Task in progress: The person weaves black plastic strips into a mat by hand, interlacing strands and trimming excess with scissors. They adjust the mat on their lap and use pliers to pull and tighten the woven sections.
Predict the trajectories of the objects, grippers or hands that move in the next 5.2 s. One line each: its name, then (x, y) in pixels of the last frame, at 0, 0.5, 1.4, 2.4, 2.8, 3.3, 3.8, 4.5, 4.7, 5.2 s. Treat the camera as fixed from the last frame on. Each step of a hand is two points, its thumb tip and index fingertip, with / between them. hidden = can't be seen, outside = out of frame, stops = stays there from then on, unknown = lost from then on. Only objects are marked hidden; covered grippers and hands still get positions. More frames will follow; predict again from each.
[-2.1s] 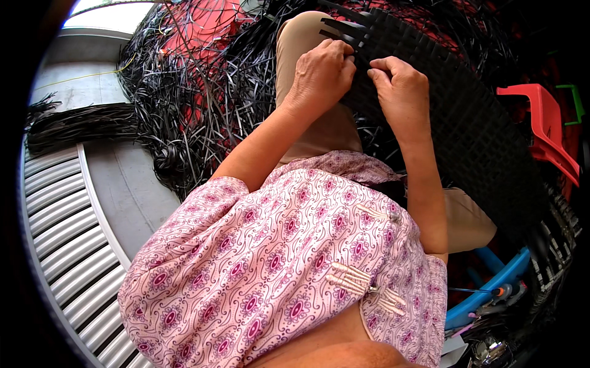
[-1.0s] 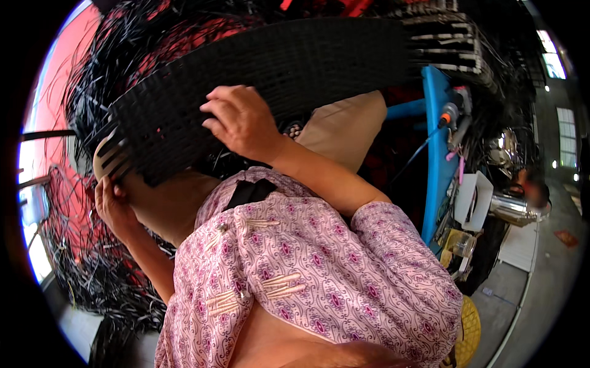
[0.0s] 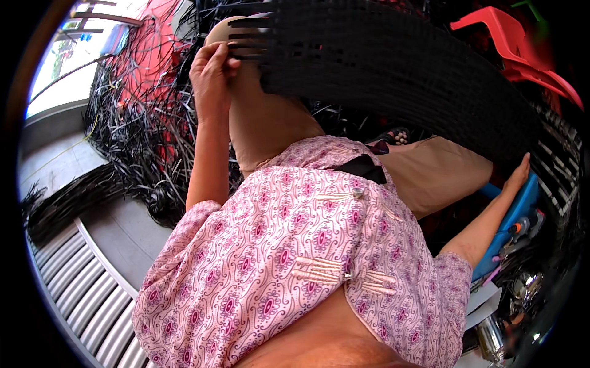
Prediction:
black woven plastic mat: (406, 69) (410, 44) (409, 62) (407, 58) (405, 59) (405, 58) (407, 57) (404, 53) stops
left hand: (221, 45)/(224, 45) outside (425, 93)/(435, 81) (421, 97)/(439, 88) (418, 97)/(440, 89) (418, 97)/(436, 91) (419, 97)/(439, 89) (421, 105)/(434, 90) (421, 104)/(436, 92) (420, 106)/(431, 94)
right hand: (528, 153)/(526, 154) (524, 132)/(518, 138) (483, 159)/(490, 163) (462, 106)/(468, 103) (462, 103)/(469, 104) (461, 105)/(463, 103) (456, 105)/(454, 99) (446, 100)/(443, 94) (449, 95)/(445, 88) (439, 82)/(440, 79)

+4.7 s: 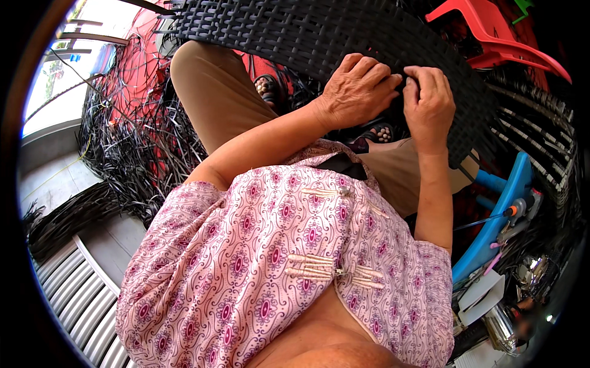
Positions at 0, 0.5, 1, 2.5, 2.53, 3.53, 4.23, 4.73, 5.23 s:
black woven plastic mat: (364, 44) (363, 43) (359, 40) (357, 38) (356, 38) (354, 38) (353, 38) (387, 59) (364, 46)
left hand: (389, 94)/(401, 79) (389, 96)/(397, 81) (384, 94)/(390, 80) (366, 74)/(362, 60) (366, 75)/(363, 60) (339, 54)/(342, 43) (338, 61)/(342, 46) (316, 46)/(312, 34) (331, 52)/(327, 41)
right hand: (415, 80)/(409, 73) (404, 69)/(404, 65) (401, 71)/(389, 62) (374, 54)/(380, 52) (374, 54)/(380, 52) (366, 55)/(360, 52) (364, 56)/(360, 53) (348, 60)/(356, 64) (360, 54)/(359, 51)

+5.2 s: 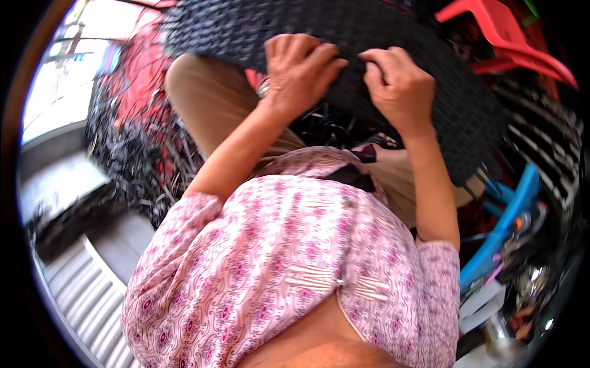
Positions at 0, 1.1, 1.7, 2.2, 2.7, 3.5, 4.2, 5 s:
black woven plastic mat: (373, 57) (345, 43) (346, 42) (341, 36) (337, 32) (333, 30) (324, 38) (308, 28)
left hand: (339, 63)/(334, 52) (328, 68)/(327, 49) (325, 63)/(319, 45) (316, 60)/(309, 44) (302, 58)/(299, 42) (291, 48)/(285, 33) (287, 64)/(278, 39) (292, 70)/(281, 42)
right hand: (370, 65)/(368, 63) (341, 48)/(341, 45) (343, 51)/(341, 46) (331, 49)/(328, 46) (319, 54)/(313, 44) (308, 46)/(305, 39) (290, 38)/(289, 32) (267, 25)/(269, 18)

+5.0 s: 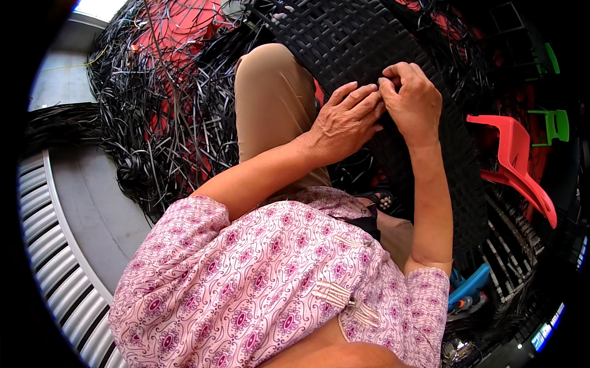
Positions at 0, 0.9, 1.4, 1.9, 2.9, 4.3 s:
black woven plastic mat: (415, 110) (407, 104) (406, 102) (405, 105) (397, 95) (406, 102)
left hand: (375, 128)/(387, 102) (377, 130)/(382, 108) (349, 78)/(360, 64) (345, 57)/(354, 50) (333, 76)/(348, 59) (299, 29)/(318, 16)
right hand: (386, 79)/(392, 75) (373, 63)/(380, 61) (376, 60)/(382, 61) (374, 59)/(381, 62) (349, 35)/(358, 32) (331, 44)/(335, 42)

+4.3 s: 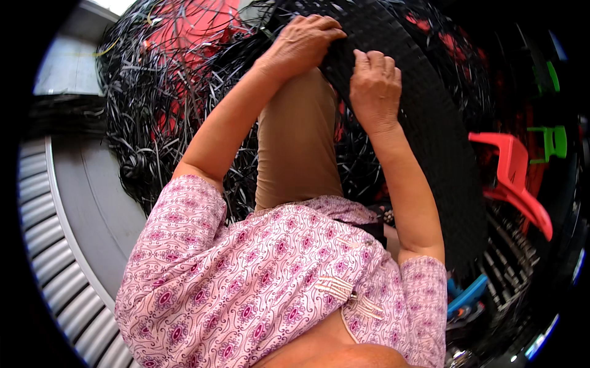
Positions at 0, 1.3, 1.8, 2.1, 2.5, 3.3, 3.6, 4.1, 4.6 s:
black woven plastic mat: (419, 120) (436, 163) (438, 164) (437, 150) (429, 143) (438, 155) (438, 156) (436, 161) (435, 167)
left hand: (323, 44)/(342, 33) (414, 141)/(424, 138) (411, 147)/(423, 147) (416, 158)/(425, 152) (418, 159)/(428, 152) (410, 153)/(420, 148) (410, 152)/(421, 148) stops
right hand: (355, 62)/(358, 59) (418, 185)/(438, 179) (421, 194)/(439, 186) (428, 187)/(442, 185) (428, 185)/(443, 181) (424, 188)/(441, 183) (424, 188)/(441, 183) (427, 191)/(445, 189) (433, 204)/(448, 205)

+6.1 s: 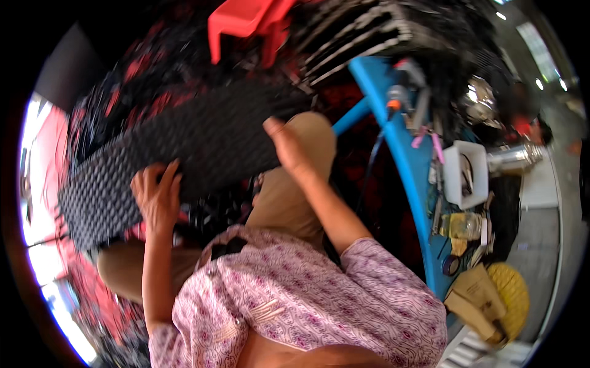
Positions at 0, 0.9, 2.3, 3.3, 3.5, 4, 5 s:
black woven plastic mat: (180, 152) (174, 142) (165, 164) (164, 163) (165, 163) (168, 149) (179, 144)
left hand: (176, 177)/(173, 161) (171, 171)/(160, 163) (186, 167)/(171, 157) (184, 164)/(170, 155) (213, 156)/(205, 141) (209, 153)/(204, 139) (203, 160)/(197, 145)
right hand: (271, 122)/(263, 121) (249, 120)/(242, 123) (264, 129)/(269, 119) (233, 145)/(235, 131) (234, 145)/(235, 130) (228, 153)/(233, 133) (324, 144)/(323, 141)

